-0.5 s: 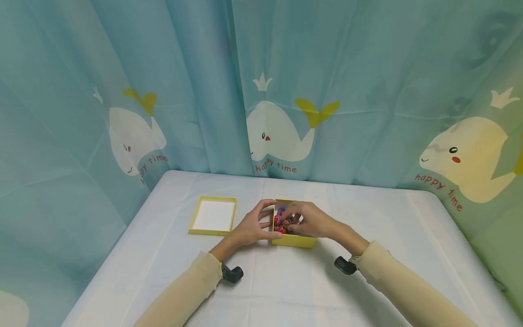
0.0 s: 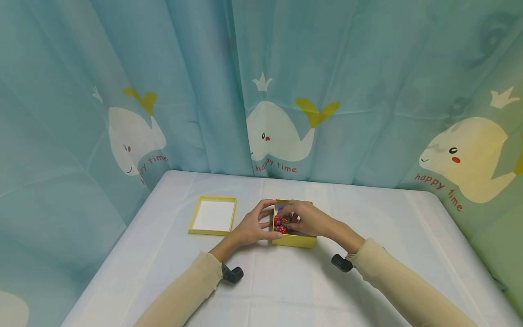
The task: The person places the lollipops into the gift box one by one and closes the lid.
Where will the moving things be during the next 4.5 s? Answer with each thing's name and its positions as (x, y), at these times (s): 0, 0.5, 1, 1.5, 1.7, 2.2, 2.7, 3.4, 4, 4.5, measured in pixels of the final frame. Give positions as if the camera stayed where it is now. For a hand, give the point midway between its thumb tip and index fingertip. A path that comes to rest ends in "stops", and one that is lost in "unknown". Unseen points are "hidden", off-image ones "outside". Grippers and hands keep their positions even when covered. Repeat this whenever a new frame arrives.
left hand: (279, 218) (279, 218) (279, 218) (279, 218) (279, 217) (273, 211) (268, 212) (233, 207) (200, 203) (197, 205)
right hand: (281, 225) (281, 225) (284, 224) (288, 215) (291, 213) (296, 209) (291, 211) (254, 212) (233, 210) (228, 212)

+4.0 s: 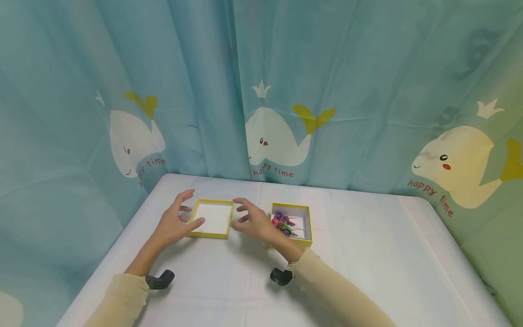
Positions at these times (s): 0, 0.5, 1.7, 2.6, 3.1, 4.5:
yellow gift box lid: (212, 219) (211, 219) (220, 208) (229, 197) (228, 195) (248, 198)
left hand: (198, 205) (195, 207) (204, 198) (210, 194) (207, 192) (227, 201)
right hand: (231, 213) (226, 215) (236, 204) (246, 191) (247, 190) (269, 200)

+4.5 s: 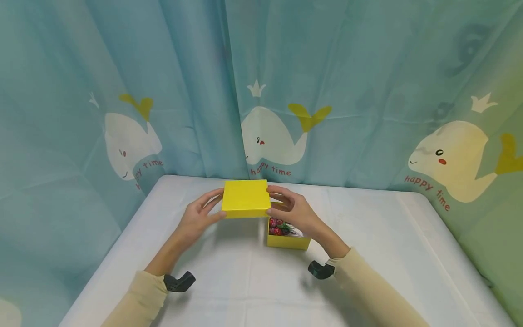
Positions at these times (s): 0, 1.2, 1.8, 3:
yellow gift box lid: (246, 198) (291, 212) (290, 216) (289, 222)
left hand: (225, 201) (270, 216) (270, 221) (271, 225)
right hand: (266, 199) (310, 218) (309, 223) (307, 227)

